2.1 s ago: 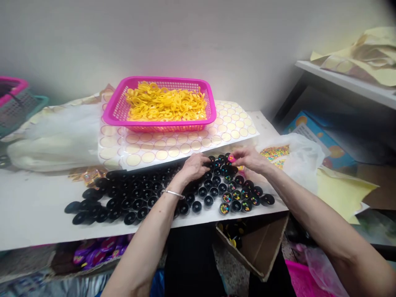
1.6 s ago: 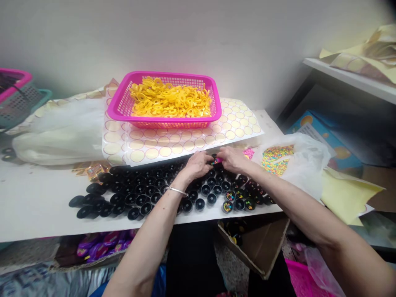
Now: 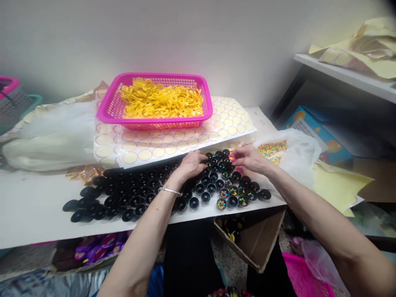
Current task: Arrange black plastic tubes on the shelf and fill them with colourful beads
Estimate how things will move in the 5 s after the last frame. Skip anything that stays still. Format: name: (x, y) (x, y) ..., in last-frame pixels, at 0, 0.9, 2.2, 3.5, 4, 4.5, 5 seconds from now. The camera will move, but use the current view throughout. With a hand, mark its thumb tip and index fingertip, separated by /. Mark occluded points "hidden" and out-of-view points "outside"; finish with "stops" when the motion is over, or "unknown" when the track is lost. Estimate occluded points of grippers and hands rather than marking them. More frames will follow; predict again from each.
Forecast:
small pink scoop: (232, 158) hidden hidden (237, 154) (204, 164) (217, 156) (242, 155)
left hand: (207, 166)/(209, 162) (211, 178)/(210, 169) (212, 181)/(213, 176) (195, 168)/(200, 164) (199, 171)/(201, 165) (201, 170)/(200, 164) (206, 175)/(206, 167)
right hand: (231, 162)/(230, 163) (265, 154)/(262, 153) (216, 177)/(216, 177) (237, 159)/(235, 156) (207, 165)/(205, 166) (222, 159)/(218, 159) (258, 158)/(255, 158)

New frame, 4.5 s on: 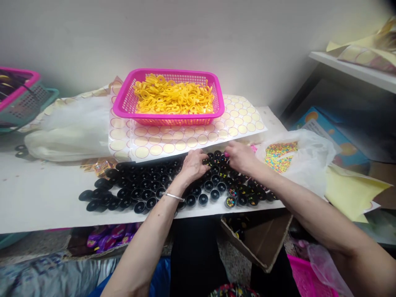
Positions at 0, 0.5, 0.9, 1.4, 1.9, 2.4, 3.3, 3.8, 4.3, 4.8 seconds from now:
small pink scoop: (227, 153) (252, 153) (271, 153) (220, 166) (262, 152) (272, 155) hidden hidden (274, 154) (229, 175)
left hand: (210, 167)/(209, 160) (215, 172)/(215, 164) (215, 172)/(216, 164) (215, 173)/(217, 165) (215, 172)/(216, 164) (217, 183)/(217, 176) (218, 184)/(217, 179) (218, 181)/(217, 173) (211, 187)/(212, 179) (207, 192)/(210, 184)
right hand: (233, 157)/(228, 157) (268, 158)/(264, 158) (268, 159)/(269, 156) (222, 169)/(218, 171) (263, 155)/(259, 157) (270, 157)/(271, 157) (222, 181)/(217, 184) (277, 160)/(273, 160) (271, 157)/(273, 155) (230, 180)/(227, 177)

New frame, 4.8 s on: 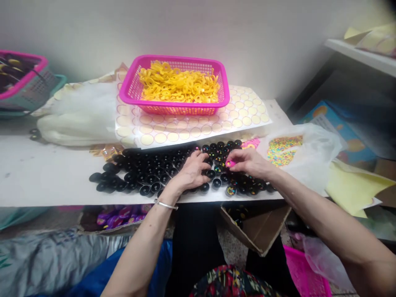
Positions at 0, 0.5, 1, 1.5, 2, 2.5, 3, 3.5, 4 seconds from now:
small pink scoop: (230, 163) (246, 157) (260, 152) (273, 147) (238, 169) (237, 164) (247, 160) (258, 154) hidden
left hand: (208, 180)/(211, 173) (211, 180)/(211, 173) (203, 193)/(203, 182) (218, 188)/(216, 176) (226, 183)/(227, 174) stops
right hand: (230, 168)/(228, 166) (215, 175)/(214, 177) (277, 151)/(275, 153) (271, 152)/(274, 148) (239, 169)/(235, 173) (244, 167)/(239, 170) (271, 153)/(270, 153) (258, 161)/(258, 155) (230, 178)/(225, 180)

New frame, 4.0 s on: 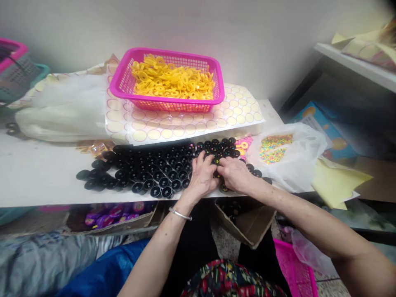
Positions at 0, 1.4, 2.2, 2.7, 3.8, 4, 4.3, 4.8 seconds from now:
small pink scoop: hidden (228, 169) (242, 157) (250, 151) (266, 147) (265, 147) (264, 146) (257, 148)
left hand: (218, 180)/(218, 172) (210, 186)/(209, 175) (209, 186)/(209, 174) (210, 185)/(209, 175) (208, 186)/(206, 173) (200, 182)/(196, 175) (197, 183)/(196, 180) (203, 186)/(201, 178)
right hand: (224, 175)/(220, 177) (227, 175)/(225, 170) (261, 148)/(263, 149) (248, 158)/(248, 153) (266, 151)/(264, 150) (264, 152)/(262, 152) (261, 148)/(262, 147) (254, 156)/(254, 149)

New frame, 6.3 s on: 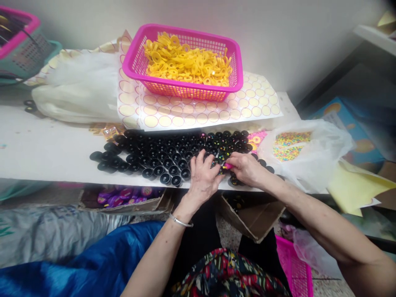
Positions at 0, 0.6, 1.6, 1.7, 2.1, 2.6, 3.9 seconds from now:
small pink scoop: (227, 166) (227, 163) (265, 146) (269, 145) (281, 139) (218, 167) (277, 143)
left hand: (222, 175)/(221, 168) (214, 173)/(211, 166) (211, 178)/(210, 170) (211, 177)/(210, 170) (210, 174)/(209, 168) (211, 175)/(208, 169) (210, 147)/(212, 145)

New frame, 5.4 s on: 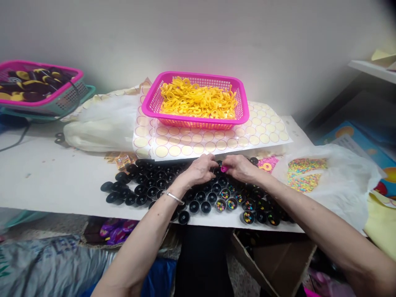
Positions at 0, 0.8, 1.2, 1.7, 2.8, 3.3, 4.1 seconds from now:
small pink scoop: (224, 168) (293, 163) (291, 165) (273, 168) (298, 162) (299, 170) (223, 185)
left hand: (215, 176)/(220, 170) (216, 177)/(218, 174) (218, 180)/(220, 176) (218, 185)/(221, 179) (212, 190)/(213, 185) (216, 192)/(216, 188) (216, 201)/(215, 197)
right hand: (227, 170)/(224, 172) (297, 165)/(292, 165) (290, 169)/(287, 169) (271, 176)/(270, 169) (296, 165)/(293, 163) (295, 174)/(297, 173) (229, 187)/(226, 189)

